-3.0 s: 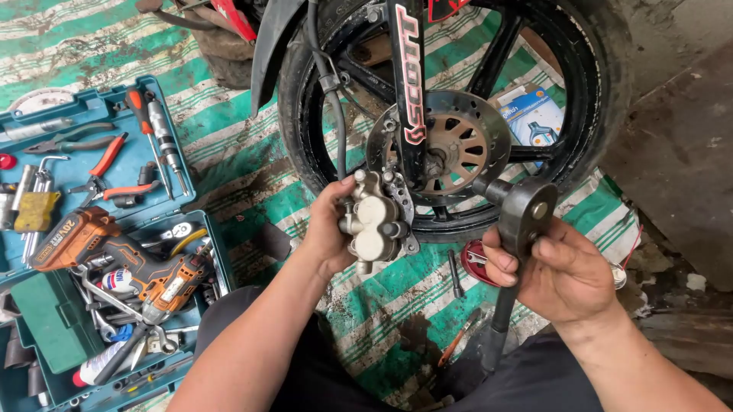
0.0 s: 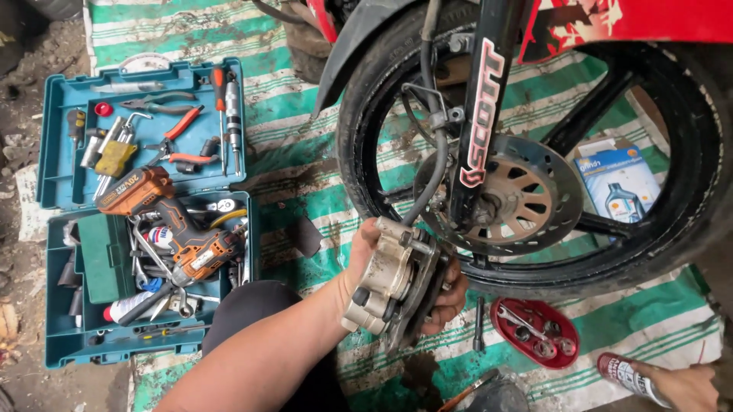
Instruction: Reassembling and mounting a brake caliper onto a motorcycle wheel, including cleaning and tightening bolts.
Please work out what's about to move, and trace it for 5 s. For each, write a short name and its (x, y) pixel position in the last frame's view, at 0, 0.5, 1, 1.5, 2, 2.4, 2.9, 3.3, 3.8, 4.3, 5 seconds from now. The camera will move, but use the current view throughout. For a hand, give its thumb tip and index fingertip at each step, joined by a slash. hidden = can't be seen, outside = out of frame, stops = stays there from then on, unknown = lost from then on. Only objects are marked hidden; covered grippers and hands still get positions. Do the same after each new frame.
silver brake caliper: (396, 284) (388, 280) (376, 280) (368, 274) (368, 278) (368, 277) (378, 292) (397, 274) (410, 262) (397, 292) (385, 282)
red spray can with straw: (633, 379) (646, 399) outside outside outside outside (681, 385) (701, 363) (628, 345) (635, 381) (635, 381)
left hand: (366, 224)/(449, 271) (361, 228)/(446, 262) (362, 224)/(430, 271) (351, 218)/(420, 263) (352, 222)/(423, 268) (355, 220)/(425, 269) (364, 231)/(438, 274) (374, 222)/(380, 236) (389, 220)/(421, 227) (368, 240)/(393, 250) (352, 228)/(386, 235)

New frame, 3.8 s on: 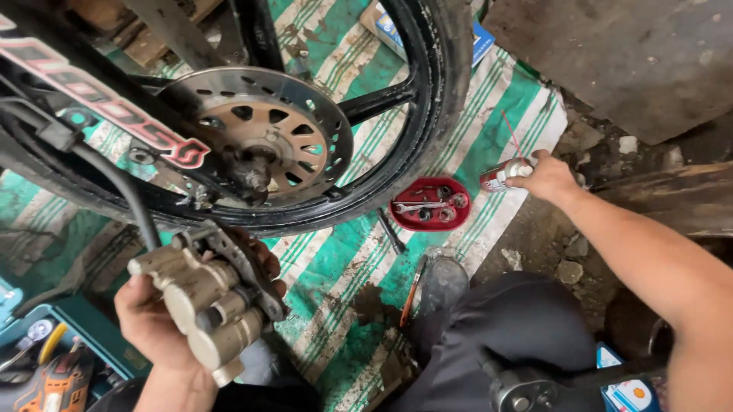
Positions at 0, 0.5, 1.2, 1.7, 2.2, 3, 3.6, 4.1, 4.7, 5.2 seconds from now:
silver brake caliper: (212, 300) (223, 339) (195, 346) (179, 352) (201, 338) (237, 343) (218, 358) (211, 352) (224, 349) (216, 410)
black ratchet wrench with socket: (550, 387) (550, 387) (469, 350) (318, 342) (303, 339) (287, 337) (279, 367) (283, 341) (297, 327) (330, 333)
red spray can with straw: (507, 175) (500, 234) stops
left hand: (140, 281)/(198, 252) (142, 315)/(179, 306) (93, 331)/(153, 299) (81, 311)/(142, 316) (117, 300)/(179, 297) (223, 342)/(229, 299) (220, 369)/(201, 303) (215, 365)/(193, 310) (236, 368)/(210, 304) (222, 403)/(218, 357)
right hand: (509, 184)/(543, 156) (549, 392)/(553, 317) (489, 341)/(447, 268) (340, 276)/(310, 279) (329, 311)/(303, 286) (294, 365)/(285, 278) (290, 396)/(268, 303) (283, 372)/(295, 309) (280, 350)/(301, 292) (343, 322)/(311, 292)

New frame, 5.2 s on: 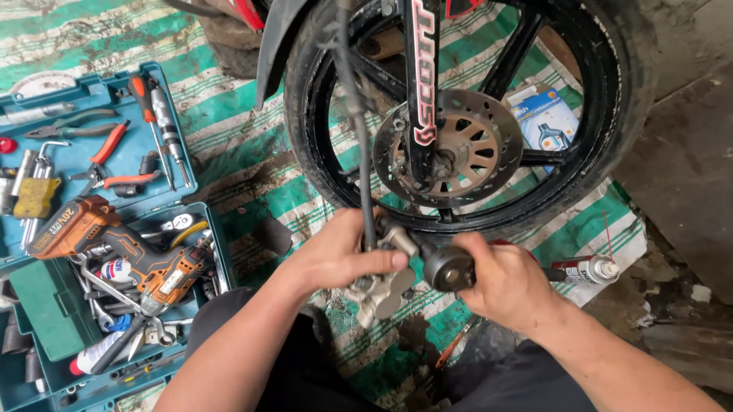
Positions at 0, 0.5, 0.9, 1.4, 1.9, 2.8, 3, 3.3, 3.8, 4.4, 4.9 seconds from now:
silver brake caliper: (383, 275) (408, 230) (394, 256) (401, 234) (400, 238) (407, 238) (401, 250) (400, 229) (399, 238) stops
black ratchet wrench with socket: (464, 269) (457, 251) (461, 251) (455, 261) (465, 249) (464, 254) (469, 245) (470, 246) (457, 251) (451, 257) (455, 251)
left hand: (405, 264)/(388, 246) (425, 247)/(394, 202) (414, 263)/(390, 223) (423, 253)/(390, 209) (420, 261)/(390, 208) (430, 256)/(395, 204) (421, 264)/(394, 222) (412, 266)/(385, 207) (412, 257)/(390, 207) (410, 266)/(394, 216) (406, 271)/(392, 215)
right hand: (460, 275)/(456, 238) (431, 254)/(447, 238) (462, 257)/(461, 228) (430, 264)/(441, 255) (445, 263)/(451, 246) (440, 252)/(455, 255) (458, 249)/(463, 227) (440, 262)/(454, 245) (430, 266)/(451, 246) (428, 265)/(438, 252) (432, 271)/(443, 250)

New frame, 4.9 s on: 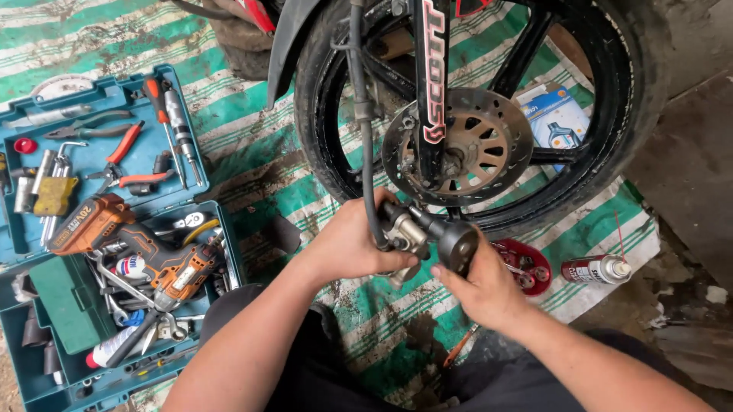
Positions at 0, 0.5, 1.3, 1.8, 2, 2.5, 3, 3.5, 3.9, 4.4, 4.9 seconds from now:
silver brake caliper: (402, 241) (387, 263) (392, 244) (383, 264) (388, 256) (383, 280) (407, 237) (416, 230) (393, 268) (412, 237) (413, 232)
black ratchet wrench with socket: (459, 251) (461, 263) (456, 255) (456, 250) (450, 253) (458, 268) (457, 254) (460, 263) (465, 249) (461, 250) (461, 254)
left hand: (411, 271)/(397, 216) (402, 279)/(392, 234) (406, 266)/(392, 213) (405, 261)/(389, 227) (404, 266)/(386, 226) (406, 274)/(393, 241) (428, 252)/(401, 218) (429, 250)/(404, 201) (413, 261)/(396, 227) (427, 248)/(399, 217) (427, 255)/(403, 206)
right hand: (437, 271)/(447, 250) (468, 277)/(461, 246) (461, 273)/(457, 240) (454, 267)/(455, 235) (459, 268)/(455, 233) (472, 278)/(465, 244) (435, 262)/(449, 245) (431, 259)/(444, 250) (470, 260)/(470, 228) (437, 257)/(451, 242) (432, 266)/(446, 259)

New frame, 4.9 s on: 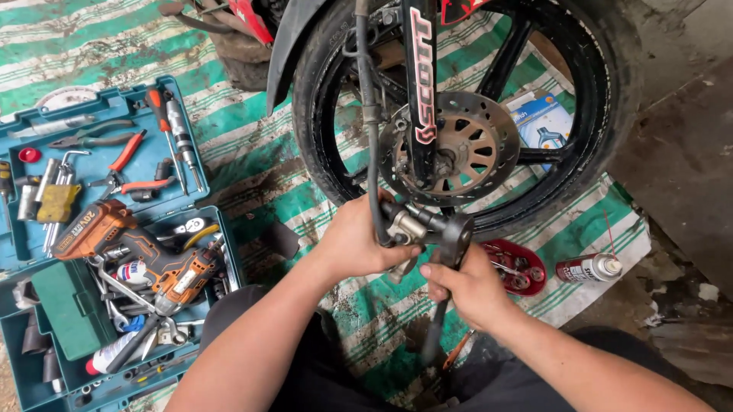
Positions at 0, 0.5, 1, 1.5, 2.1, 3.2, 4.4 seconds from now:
silver brake caliper: (403, 236) (379, 262) (371, 279) (402, 240) (411, 227) (379, 268) (386, 259)
black ratchet wrench with socket: (450, 256) (444, 253) (444, 264) (447, 260) (446, 263) (451, 251) (451, 239)
left hand: (416, 257)/(393, 211) (400, 265)/(384, 230) (397, 275)/(383, 244) (420, 248)/(392, 215) (423, 251)/(396, 210) (404, 267)/(385, 242) (415, 254)/(388, 234)
right hand: (423, 269)/(435, 262) (452, 269)/(445, 237) (460, 272)/(449, 242) (423, 261)/(439, 256) (423, 263)/(437, 251) (468, 261)/(456, 233) (443, 256)/(446, 239)

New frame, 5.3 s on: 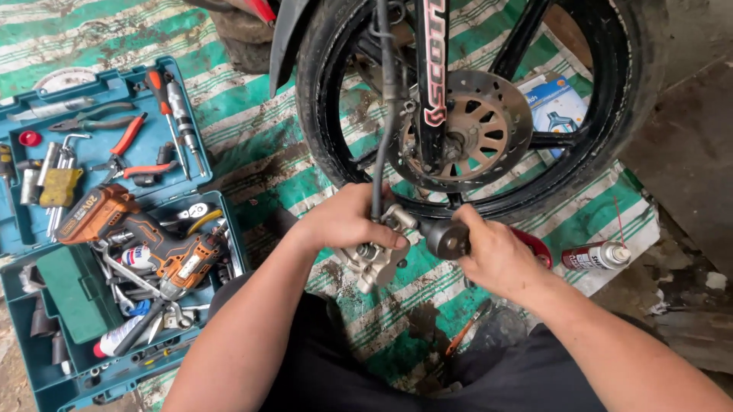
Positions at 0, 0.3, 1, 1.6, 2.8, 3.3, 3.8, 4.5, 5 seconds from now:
silver brake caliper: (379, 250) (407, 212) (405, 216) (370, 251) (399, 241) (400, 236) (405, 225) stops
black ratchet wrench with socket: (451, 239) (449, 245) (450, 244) (457, 243) (460, 233) stops
left hand: (405, 251)/(392, 222) (422, 232)/(396, 193) (421, 232)/(398, 196) (391, 255)/(391, 220) (417, 248)/(398, 204) (417, 252)/(401, 195) (426, 246)/(402, 172) (426, 248)/(406, 176) (425, 247)/(406, 180)
right hand: (464, 256)/(456, 225) (423, 246)/(438, 233) (425, 246)/(438, 239) (478, 247)/(449, 223) (437, 248)/(456, 228) (435, 248)/(452, 230) (439, 240)/(456, 225) stops

